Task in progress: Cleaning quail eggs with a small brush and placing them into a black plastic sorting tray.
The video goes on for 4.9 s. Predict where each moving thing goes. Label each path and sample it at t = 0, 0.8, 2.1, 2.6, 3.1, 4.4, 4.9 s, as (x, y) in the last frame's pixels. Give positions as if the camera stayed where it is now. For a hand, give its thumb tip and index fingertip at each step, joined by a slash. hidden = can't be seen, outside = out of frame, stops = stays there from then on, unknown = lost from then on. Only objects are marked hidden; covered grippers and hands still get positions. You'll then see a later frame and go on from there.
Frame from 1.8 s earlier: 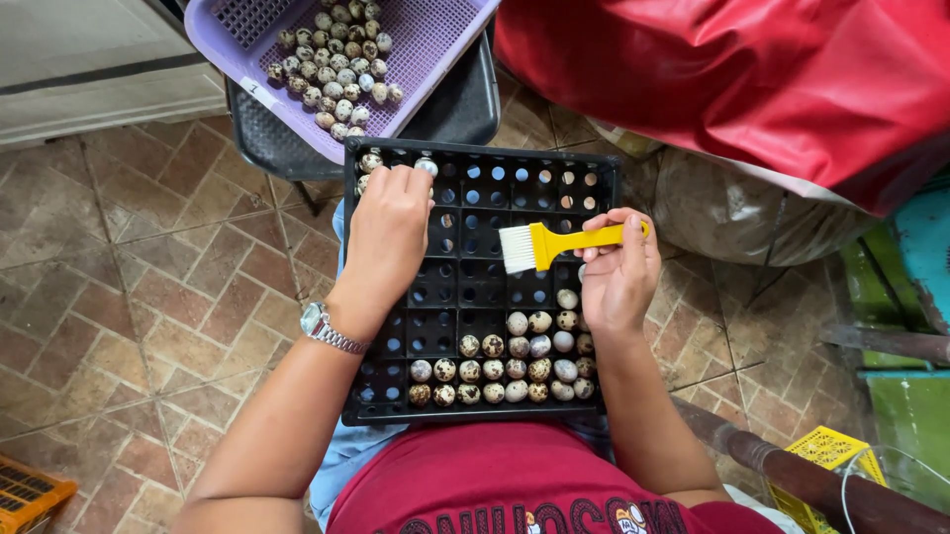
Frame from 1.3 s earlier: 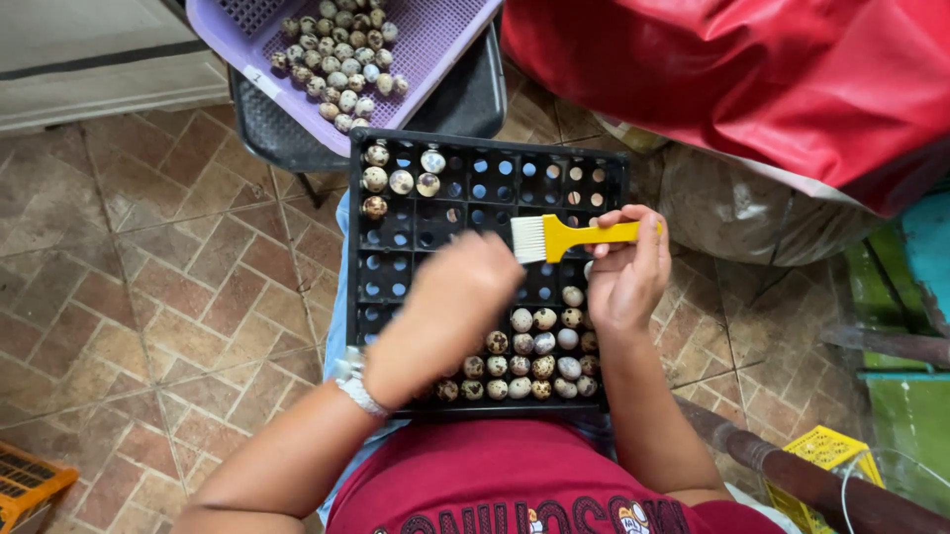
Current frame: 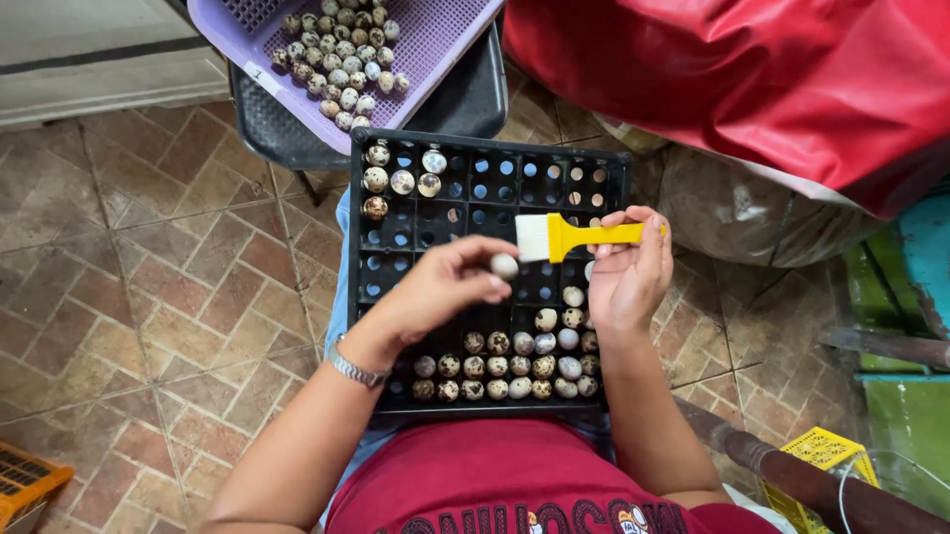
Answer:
pale whitish quail egg: (503, 267) (494, 243) (490, 236) (490, 235) (490, 237) (495, 240) (468, 225)
left hand: (500, 286)/(512, 250) (498, 257)/(499, 226) (491, 247)/(495, 213) (487, 243)/(492, 215) (490, 242)/(496, 215) (491, 245)/(499, 220) (468, 232)/(474, 200)

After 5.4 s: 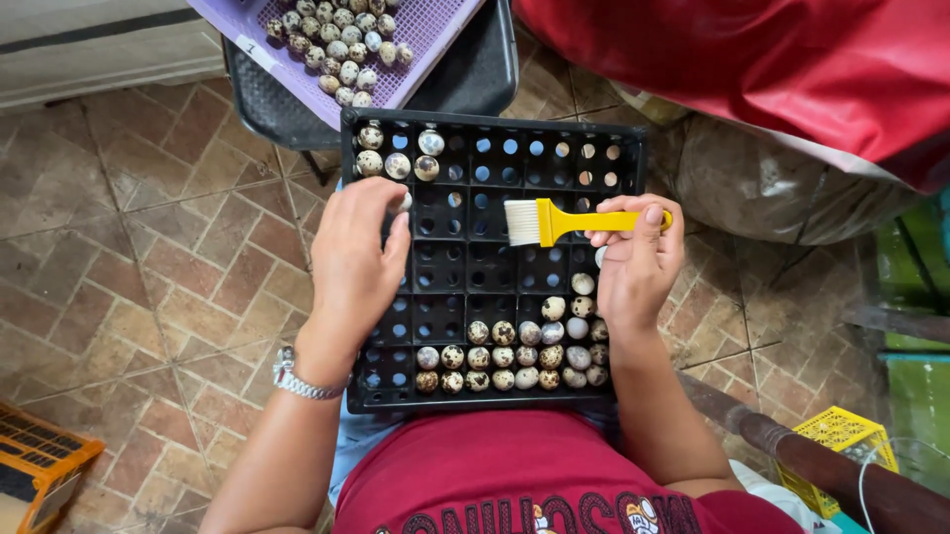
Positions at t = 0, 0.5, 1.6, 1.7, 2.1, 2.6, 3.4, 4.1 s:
small yellow brush with white bristles: (573, 223) (576, 222) (594, 208) (594, 210) (589, 211) (590, 215) (585, 217) (590, 212)
dark-speckled cream quail egg: (554, 309) (554, 309) (554, 309) hidden hidden hidden hidden (510, 198)
left hand: (408, 210)/(409, 186) (408, 205)/(408, 186) (538, 311)/(542, 306) (515, 362)/(548, 311) (507, 363)/(559, 306) (549, 324)/(544, 316) (545, 324)/(543, 312) (516, 222)/(513, 175)
right hand: (662, 209)/(635, 204) (663, 209)/(636, 206) (685, 213)/(662, 201) (680, 213)/(658, 198) (680, 215)/(656, 199) (673, 214)/(650, 199) (662, 210)/(638, 199) (670, 212)/(648, 197)

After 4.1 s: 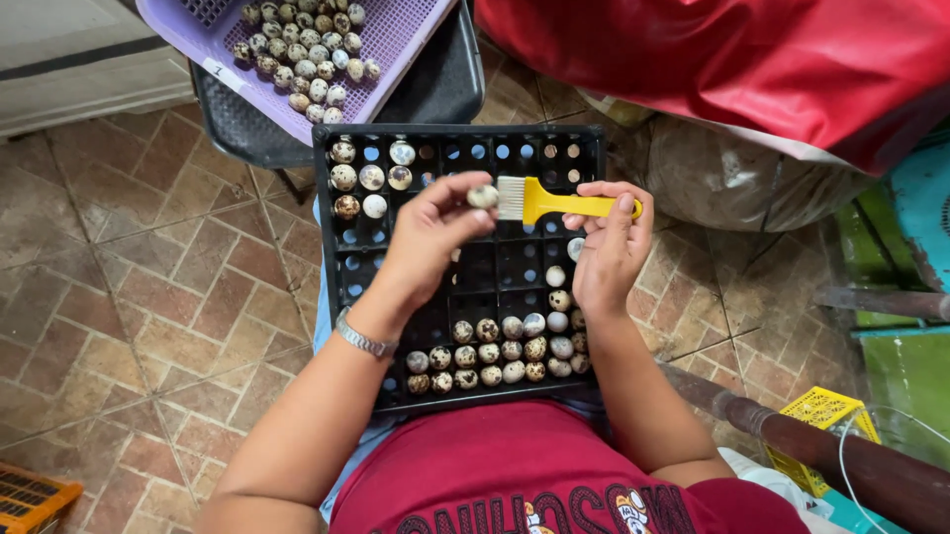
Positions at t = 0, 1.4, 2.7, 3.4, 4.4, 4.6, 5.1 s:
left hand: (490, 219)/(483, 173) (467, 200)/(476, 172) (478, 206)/(467, 183) (474, 201)/(479, 176) (476, 207)/(481, 178) (469, 203)/(464, 179) (480, 208)/(477, 174)

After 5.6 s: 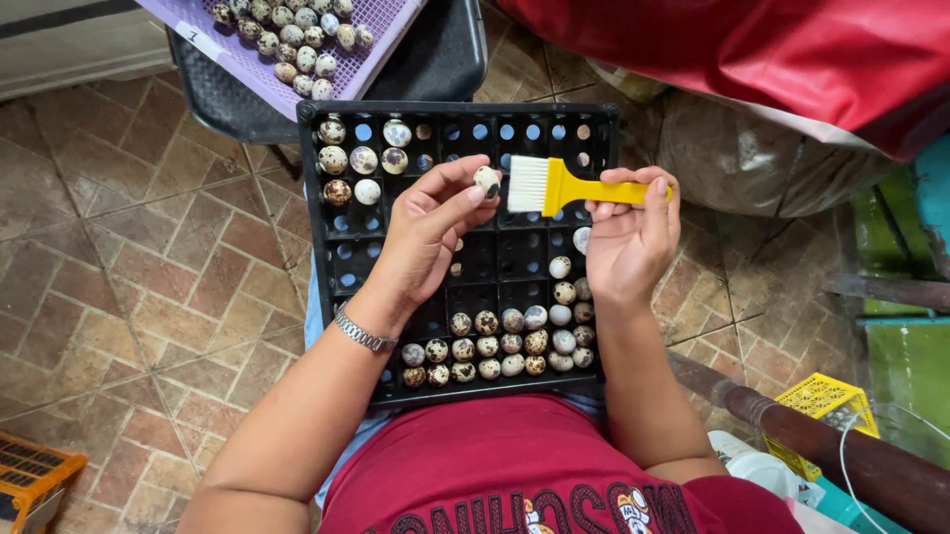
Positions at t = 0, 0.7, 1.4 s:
small yellow brush with white bristles: (582, 188) (586, 181) (570, 204)

